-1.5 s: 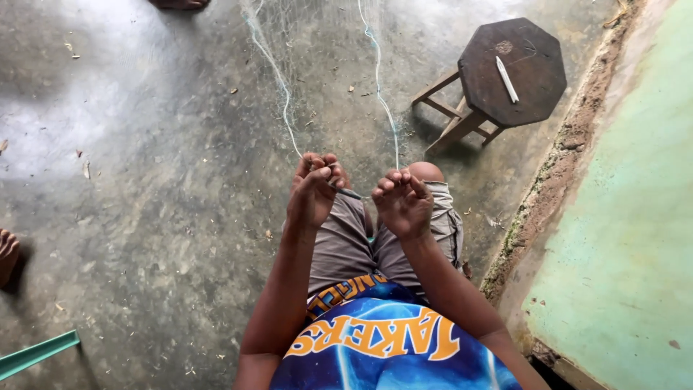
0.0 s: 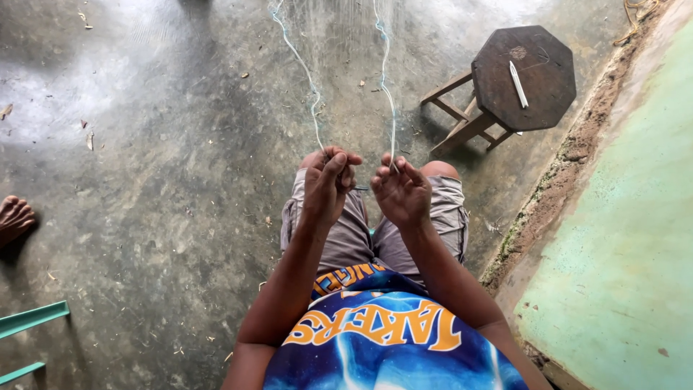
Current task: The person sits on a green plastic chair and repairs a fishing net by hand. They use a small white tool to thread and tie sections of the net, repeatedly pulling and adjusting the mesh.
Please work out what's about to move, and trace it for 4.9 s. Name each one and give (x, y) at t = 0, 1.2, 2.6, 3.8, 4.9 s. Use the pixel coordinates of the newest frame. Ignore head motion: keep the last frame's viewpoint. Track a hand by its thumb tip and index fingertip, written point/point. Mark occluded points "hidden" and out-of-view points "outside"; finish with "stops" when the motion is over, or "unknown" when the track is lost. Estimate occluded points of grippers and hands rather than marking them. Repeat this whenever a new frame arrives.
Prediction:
fishing net with pale blue rope and sinkers: (349, 92) (320, 105) (313, 114) (344, 107) (334, 110)
small razor blade: hidden (352, 175) (348, 181) (396, 164) (381, 162)
left hand: (341, 154)/(341, 155) (341, 182)/(327, 179) (345, 188)/(329, 185) (390, 171)/(379, 169) (379, 170)/(368, 169)
right hand: (407, 166)/(403, 164) (350, 176)/(354, 176) (347, 180)/(351, 182) (398, 163)/(401, 166) (384, 161)/(388, 165)

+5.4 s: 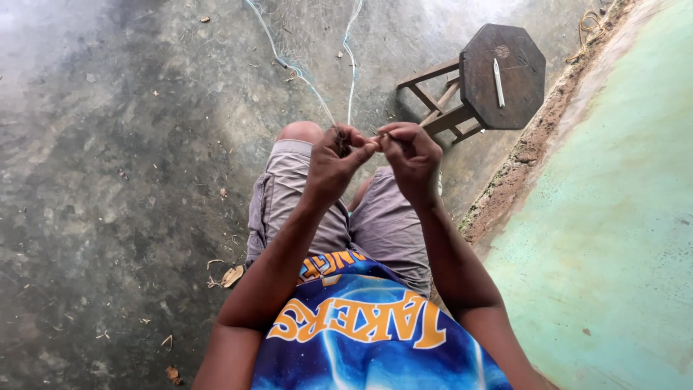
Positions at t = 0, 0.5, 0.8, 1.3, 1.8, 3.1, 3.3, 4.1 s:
fishing net with pale blue rope and sinkers: (325, 67) (356, 61) (365, 65) (374, 66) (386, 67) (400, 70) (406, 73) (385, 58)
small razor blade: (381, 135) hidden hidden hidden hidden hidden hidden (417, 134)
left hand: (376, 145)/(363, 142) (351, 133)/(344, 129) (346, 124)/(341, 122) (377, 141)/(366, 133) (370, 129)/(360, 125) (391, 132)/(381, 123) (391, 133)/(380, 123) (397, 129)/(385, 119)
right hand: (386, 134)/(388, 139) (394, 133)/(391, 132) (434, 146)/(430, 147) (441, 154)/(438, 153) (450, 159)/(448, 158) (441, 147)/(440, 143) (439, 146)/(437, 142) (415, 139)/(418, 137)

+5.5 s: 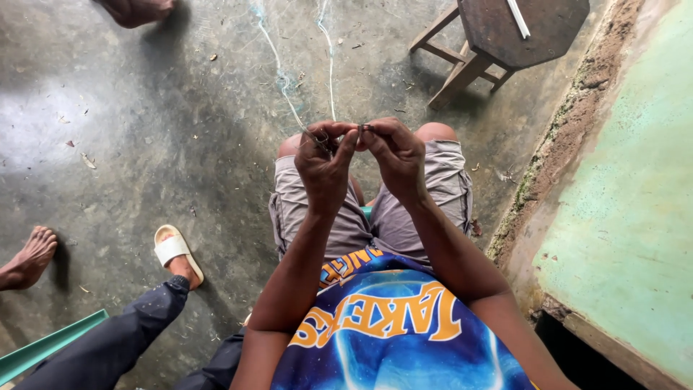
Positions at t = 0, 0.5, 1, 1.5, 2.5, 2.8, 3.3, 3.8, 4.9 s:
fishing net with pale blue rope and sinkers: (306, 70) (311, 72) (314, 72) (290, 75) (244, 4) outside (303, 6) (301, 5) (307, 25)
white netting needle: (518, 16) (518, 16) (518, 16) (518, 16) (518, 16) (518, 16) (518, 16) (518, 16) outside
small razor blade: (366, 128) (360, 128) (359, 129) (355, 125) (376, 127) (381, 127) (427, 134) (480, 86) (497, 26)
left hand: (356, 130)/(343, 129) (354, 136)/(342, 133) (348, 137)/(339, 134) (342, 139)/(333, 136) (333, 140)/(324, 137) (310, 130)/(303, 127) (270, 133)/(266, 132) (257, 133)/(257, 127) (272, 152)/(271, 147)
right hand: (365, 132)/(363, 131) (360, 131)/(358, 133) (355, 133)/(356, 133) (355, 131)/(354, 132) (351, 144)/(350, 147) (384, 139)/(383, 120) (426, 138)/(430, 125) (482, 86)/(482, 83) (521, 4)/(518, 6)

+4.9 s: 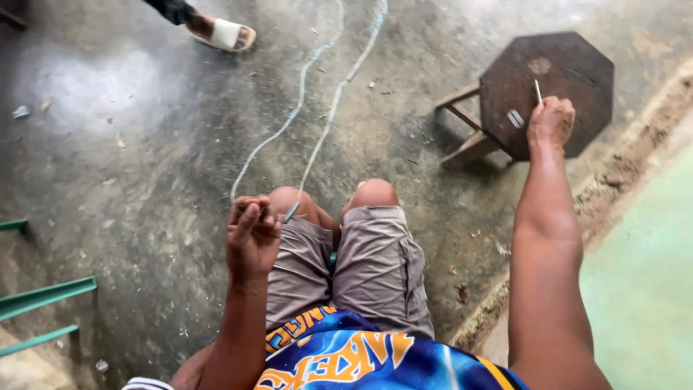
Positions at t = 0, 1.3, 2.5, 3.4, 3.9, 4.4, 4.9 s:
fishing net with pale blue rope and sinkers: (314, 103) (285, 162) (314, 146) (322, 131) (342, 143) (334, 123) (326, 129)
white netting needle: (539, 97) (310, 246) (355, 225) (400, 221) (398, 217) (393, 219) (382, 212)
left hand: (255, 209)/(254, 204) (312, 250)/(313, 238) (283, 219)/(285, 214) (274, 174)/(281, 166) (318, 204)/(320, 194) (293, 173)/(298, 169) (295, 177)/(285, 177)
right hand: (545, 102)/(542, 102) (335, 247)/(336, 231) (361, 205)/(340, 197) (405, 201)/(395, 199) (397, 199)/(387, 197) (391, 203)/(382, 201) (380, 199)/(369, 199)

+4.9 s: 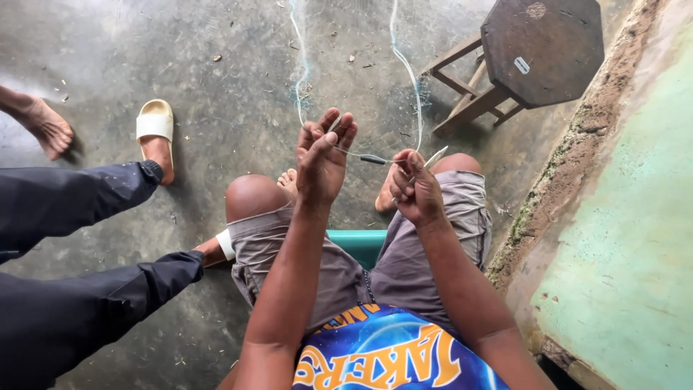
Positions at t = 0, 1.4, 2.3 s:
fishing net with pale blue rope and sinkers: (355, 78) (325, 70) (291, 56)
white netting needle: (427, 165) (403, 159) (377, 138)
left hand: (333, 134)/(318, 137) (297, 136)/(289, 138) (283, 150)/(276, 154)
right hand: (413, 156)/(402, 158) (388, 152)/(379, 150) (358, 142)/(353, 137)

